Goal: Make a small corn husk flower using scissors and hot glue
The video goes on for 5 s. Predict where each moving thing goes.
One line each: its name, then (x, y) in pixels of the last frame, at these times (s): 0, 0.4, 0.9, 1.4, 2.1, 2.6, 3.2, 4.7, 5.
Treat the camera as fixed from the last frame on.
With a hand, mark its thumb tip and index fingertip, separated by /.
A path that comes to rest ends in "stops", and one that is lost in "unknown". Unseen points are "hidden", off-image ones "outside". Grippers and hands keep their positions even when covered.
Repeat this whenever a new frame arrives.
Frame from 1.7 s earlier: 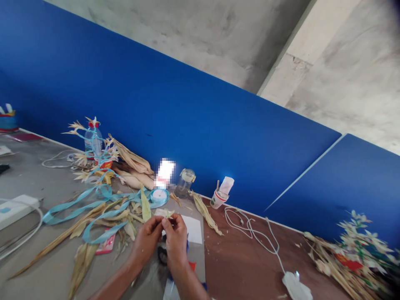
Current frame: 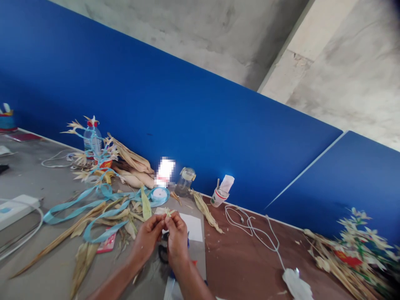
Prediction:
small corn husk flower: (168, 213) (166, 212) (165, 213) (158, 207) (159, 210) (158, 209) (160, 209) stops
blue hot glue gun: (188, 247) (188, 247) (188, 247) (188, 247) (183, 261) (184, 257) (179, 237) (170, 238) (170, 238)
left hand: (167, 219)/(167, 224) (166, 217)/(165, 223) (166, 218)/(165, 223) (160, 213)/(159, 216) (161, 214)/(158, 217) (158, 213)/(157, 216) (158, 213)/(158, 216) (162, 215)/(161, 217) (162, 215)/(161, 217)
right hand: (166, 218)/(168, 226) (167, 216)/(167, 217) (166, 218)/(166, 217) (188, 207)/(182, 211) (190, 286)/(189, 254) (193, 275)/(189, 261) (175, 251)/(174, 240) (162, 250)/(169, 248) (161, 249)/(170, 249)

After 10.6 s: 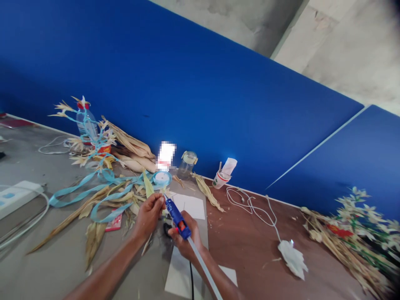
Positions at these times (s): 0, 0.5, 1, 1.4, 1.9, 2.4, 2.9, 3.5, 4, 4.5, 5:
small corn husk flower: (164, 192) (165, 191) (165, 192) (165, 192) (164, 193) (165, 193) (165, 193) (164, 194) (169, 196) (172, 197) (195, 189)
blue hot glue gun: (177, 218) (178, 217) (179, 218) (179, 218) (177, 219) (177, 219) (179, 217) (192, 231) (186, 239) stops
left hand: (165, 197)/(165, 201) (165, 197)/(165, 201) (165, 197)/(166, 202) (166, 197)/(166, 201) (166, 197)/(165, 200) (165, 197)/(164, 199) (165, 197)/(164, 199) (165, 197)/(164, 200) (169, 201)/(167, 199) (173, 203)/(168, 196) (164, 191)/(165, 192)
right hand: (167, 229)/(178, 227) (169, 229)/(177, 227) (170, 230)/(176, 227) (170, 229)/(177, 227) (167, 229)/(177, 229) (167, 230)/(178, 228) (171, 227)/(180, 223) (201, 244)/(197, 233) (172, 207)/(170, 205) (172, 207)/(172, 205) (190, 196)/(192, 198)

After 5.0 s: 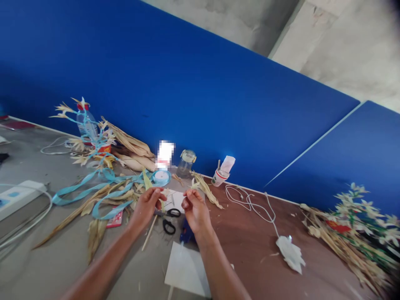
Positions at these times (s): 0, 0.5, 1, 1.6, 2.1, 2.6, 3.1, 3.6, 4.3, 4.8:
small corn husk flower: (193, 187) (194, 184) (183, 186) (177, 190) (174, 192) (174, 194) (172, 197) (180, 190) (175, 192) (174, 192)
left hand: (163, 188)/(164, 190) (128, 208)/(126, 206) (169, 190)/(168, 190) (171, 191)/(170, 194) (172, 197)/(173, 188) (177, 204)/(172, 201) (177, 211)/(175, 195) (177, 199)/(174, 202) (174, 196)/(174, 198) (174, 197)/(171, 198)
right hand: (188, 193)/(190, 195) (190, 192)/(192, 193) (182, 197)/(182, 197) (179, 197)/(177, 198) (177, 199)/(176, 199) (177, 199)/(176, 200) (176, 202)/(175, 202) (183, 196)/(182, 197) (180, 198)/(179, 198) (179, 198)/(179, 199)

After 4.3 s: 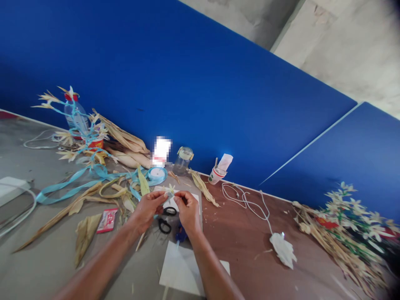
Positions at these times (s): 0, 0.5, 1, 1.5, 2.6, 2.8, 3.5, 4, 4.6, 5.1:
left hand: (170, 195)/(170, 197) (170, 196)/(167, 197) (167, 192)/(160, 200) (169, 193)/(161, 200) (169, 195)/(163, 202) (169, 196)/(163, 202) (170, 196)/(164, 202) (171, 197)/(167, 201) (174, 197)/(172, 198) (175, 198)/(175, 200)

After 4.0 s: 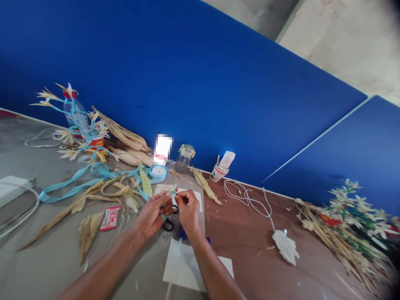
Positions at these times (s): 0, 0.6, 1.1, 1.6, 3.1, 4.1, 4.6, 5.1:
small corn husk flower: (173, 191) (172, 193) (172, 193) (168, 188) (168, 190) (175, 199) (179, 195) (176, 195)
left hand: (173, 195)/(169, 200) (176, 196)/(174, 196) (177, 197)/(177, 198) (171, 192)/(169, 196) (173, 195)/(171, 197) (179, 200)/(177, 207) stops
right hand: (178, 197)/(176, 198) (177, 197)/(177, 199) (180, 198)/(175, 201) (170, 199)/(168, 201) (171, 198)/(172, 202) (175, 199)/(176, 199) (174, 198)/(177, 198) (174, 202)/(174, 197)

